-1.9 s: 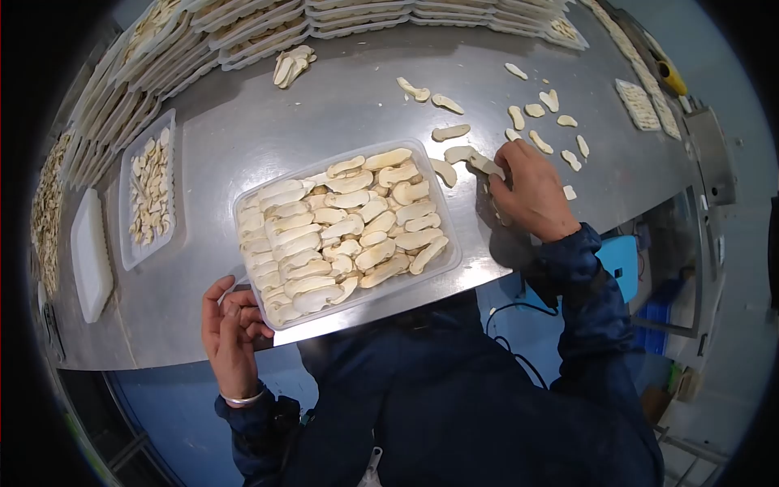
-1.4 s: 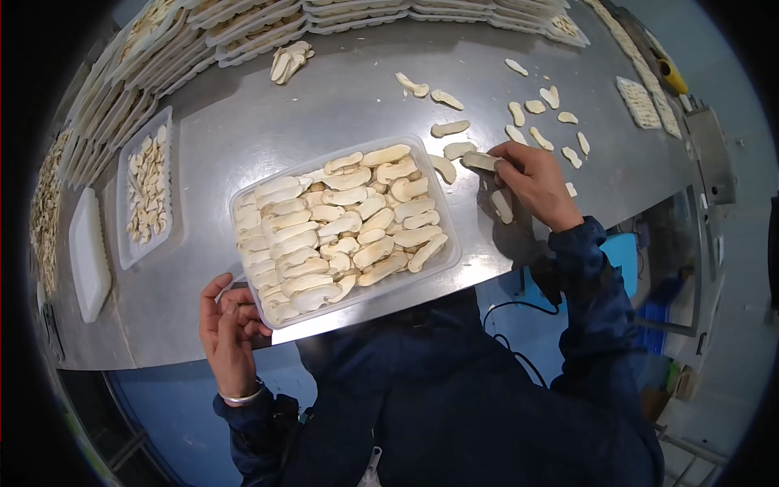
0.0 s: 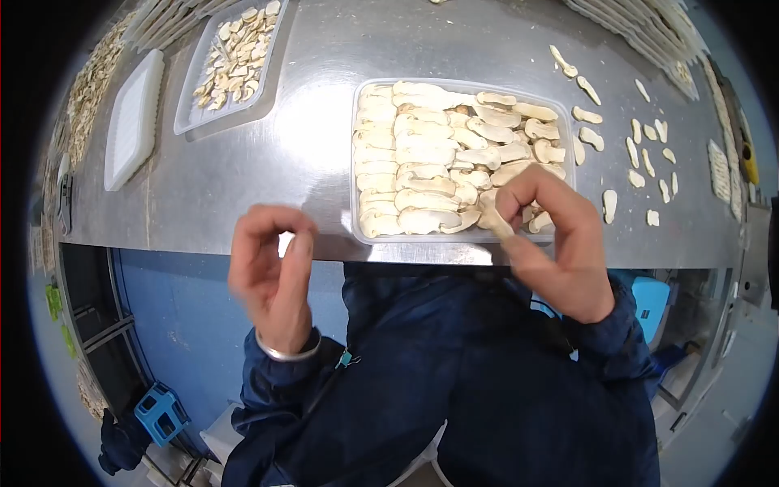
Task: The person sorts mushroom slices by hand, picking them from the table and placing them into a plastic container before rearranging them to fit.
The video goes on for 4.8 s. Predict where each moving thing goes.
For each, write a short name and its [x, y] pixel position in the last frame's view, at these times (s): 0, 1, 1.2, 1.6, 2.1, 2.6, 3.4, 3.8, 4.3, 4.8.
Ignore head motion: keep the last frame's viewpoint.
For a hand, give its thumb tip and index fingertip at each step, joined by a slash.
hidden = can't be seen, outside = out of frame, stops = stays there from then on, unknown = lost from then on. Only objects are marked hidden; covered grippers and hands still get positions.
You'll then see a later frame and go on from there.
long oval mushroom slice: [493, 217] [500, 221] [502, 223] [497, 226] [616, 228] [676, 218] [423, 220] stops
broad white mushroom slice: [428, 220] [426, 222] [426, 222] [427, 222] [495, 197] [586, 195] [586, 195] [586, 195] [586, 195] [603, 186]
left hand: [297, 236]/[298, 218] [362, 247]/[370, 280] [363, 247]/[370, 280] [367, 246]/[373, 280] [528, 306]/[480, 304] [481, 251]/[464, 267] [271, 202]/[289, 211] [276, 197]/[293, 201] [278, 185]/[293, 176] [292, 158]/[303, 144]
right hand: [509, 242]/[510, 220] [511, 240]/[491, 226] [513, 242]/[496, 228] [516, 249]/[487, 228] [634, 251]/[602, 220] [673, 243]/[670, 209] [453, 233]/[444, 211] [574, 205]/[573, 184] [631, 208]/[631, 193] [611, 202]/[619, 184]

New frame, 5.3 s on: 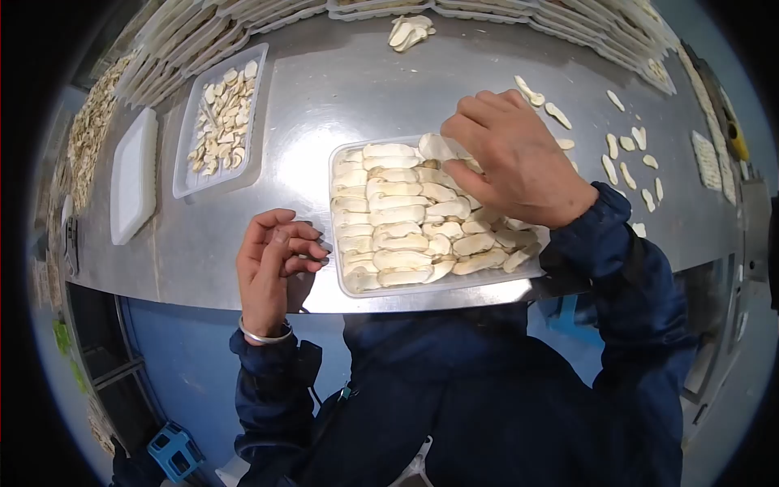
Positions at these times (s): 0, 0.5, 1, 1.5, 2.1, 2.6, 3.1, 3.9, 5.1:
straight cream mushroom slice: [564, 144] [564, 144] [564, 144] [564, 144] [564, 144] [557, 143] [523, 131] [428, 156] [433, 159]
right hand: [459, 163]/[469, 146] [439, 154]/[449, 140] [557, 79]/[543, 63] [554, 93]/[540, 83] [572, 90]/[570, 83] [576, 145]/[576, 132] [546, 144]/[550, 132] [458, 162]/[457, 154] [541, 89]/[541, 83]

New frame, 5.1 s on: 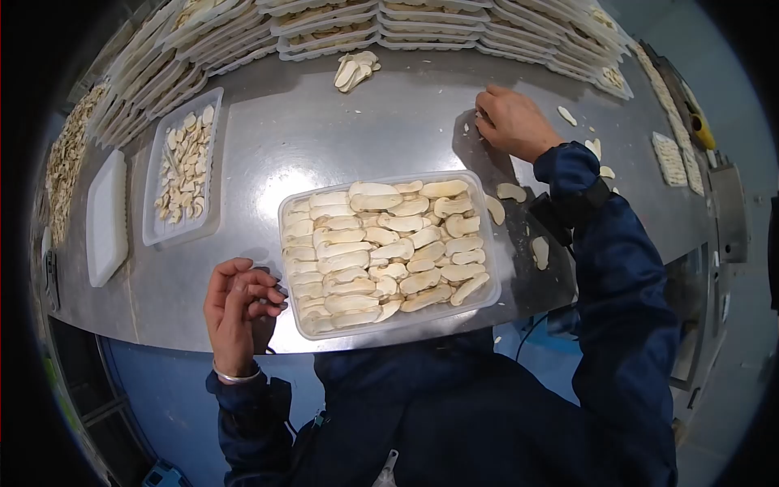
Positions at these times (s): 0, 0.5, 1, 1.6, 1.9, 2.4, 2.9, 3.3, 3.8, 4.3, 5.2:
slender knobbed mushroom slice: [480, 117] [499, 127] [497, 130] [434, 174] [374, 211] [369, 212] [377, 215] stops
curved cream mushroom slice: [495, 209] [495, 209] [495, 209] [495, 209] [495, 209] [495, 209] [495, 209] [495, 209] [513, 202] [518, 213] [524, 220]
right hand: [485, 117]/[485, 110] [520, 125]/[521, 120] [518, 133]/[510, 119] [461, 185]/[464, 172] [410, 221]/[404, 213] [402, 219]/[395, 210] [561, 185]/[563, 182] [542, 215]/[543, 201] [529, 219]/[531, 211] [541, 230]/[543, 217] [615, 177]/[609, 165]

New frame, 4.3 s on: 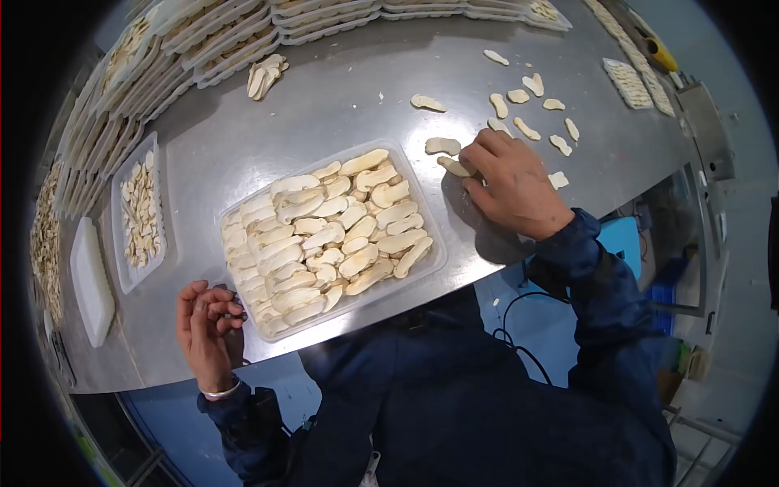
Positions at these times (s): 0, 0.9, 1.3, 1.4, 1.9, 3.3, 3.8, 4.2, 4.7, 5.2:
short cream mushroom slice: [554, 105] [551, 102] [541, 118] [542, 117] [440, 155] [305, 218] stops
curved cream mushroom slice: [454, 167] [465, 173] [465, 173] [465, 173] [465, 173] [465, 173] [465, 173] [462, 169] [329, 232] [396, 166]
right hand: [478, 177]/[476, 163] [562, 107]/[553, 96] [559, 126]/[555, 119] [557, 125]/[556, 118] [464, 172]/[464, 152] [532, 118]/[532, 111] [508, 180]/[503, 163] [479, 175]/[482, 163] [341, 242]/[342, 230] [404, 179]/[398, 177]

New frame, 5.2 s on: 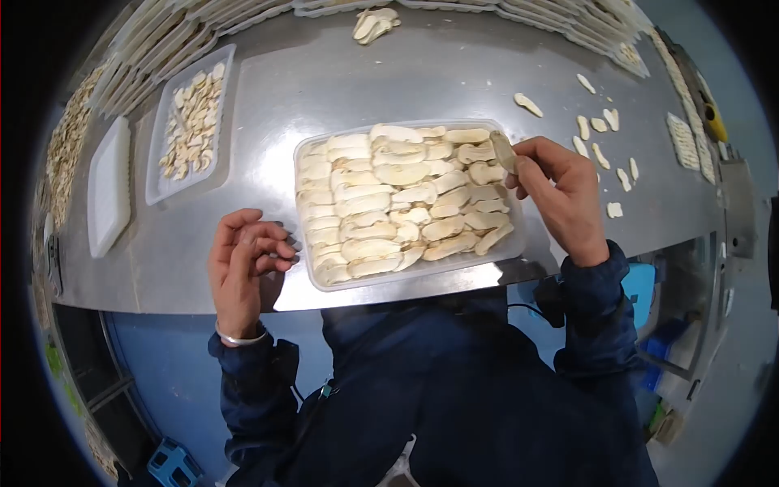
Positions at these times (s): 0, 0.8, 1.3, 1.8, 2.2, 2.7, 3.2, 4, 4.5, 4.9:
curved cream mushroom slice: [503, 151] [540, 176] [544, 173] [401, 187] stops
tapered cream mushroom slice: [528, 105] [528, 105] [528, 105] [528, 105] [528, 105] [528, 105] [528, 105] [481, 147] [398, 196] [402, 197]
right hand: [520, 165]/[510, 162] [553, 189]/[556, 173] [557, 185]/[564, 174] [425, 203]/[426, 182] [419, 199]/[417, 176] [556, 156]/[551, 138] [571, 166]/[564, 158] [503, 165]/[512, 153] [427, 205]/[427, 199] [442, 201]/[444, 186]

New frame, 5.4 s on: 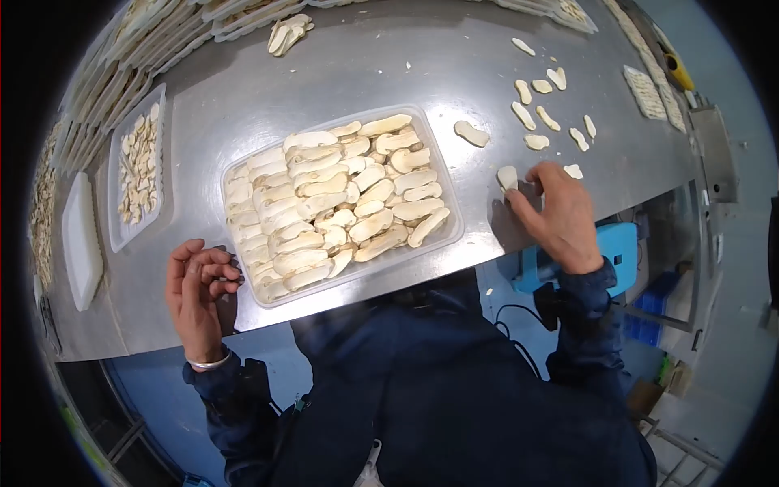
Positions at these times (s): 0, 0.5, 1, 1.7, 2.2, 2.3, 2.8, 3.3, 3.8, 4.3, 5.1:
wide-capped mushroom slice: [509, 181] [498, 184] [487, 172] [330, 217] stops
thick curved mushroom slice: [471, 133] [471, 133] [471, 133] [471, 133] [471, 133] [471, 133] [475, 136] [344, 226] [339, 225] [332, 230] [332, 230]
small squarish mushroom slice: [573, 172] [573, 172] [573, 172] [573, 172] [573, 172] [573, 172] [573, 172] [573, 172] [573, 172] [573, 172] [527, 168]
right hand: [518, 191]/[537, 184] [522, 183]/[509, 170] [491, 192]/[497, 166] [344, 231]/[341, 209] [428, 171]/[438, 143] [496, 146]/[503, 124] [493, 151]/[496, 138] [365, 243]/[351, 224] [356, 237]/[347, 225] [578, 167]/[576, 147] [537, 186]/[546, 169]

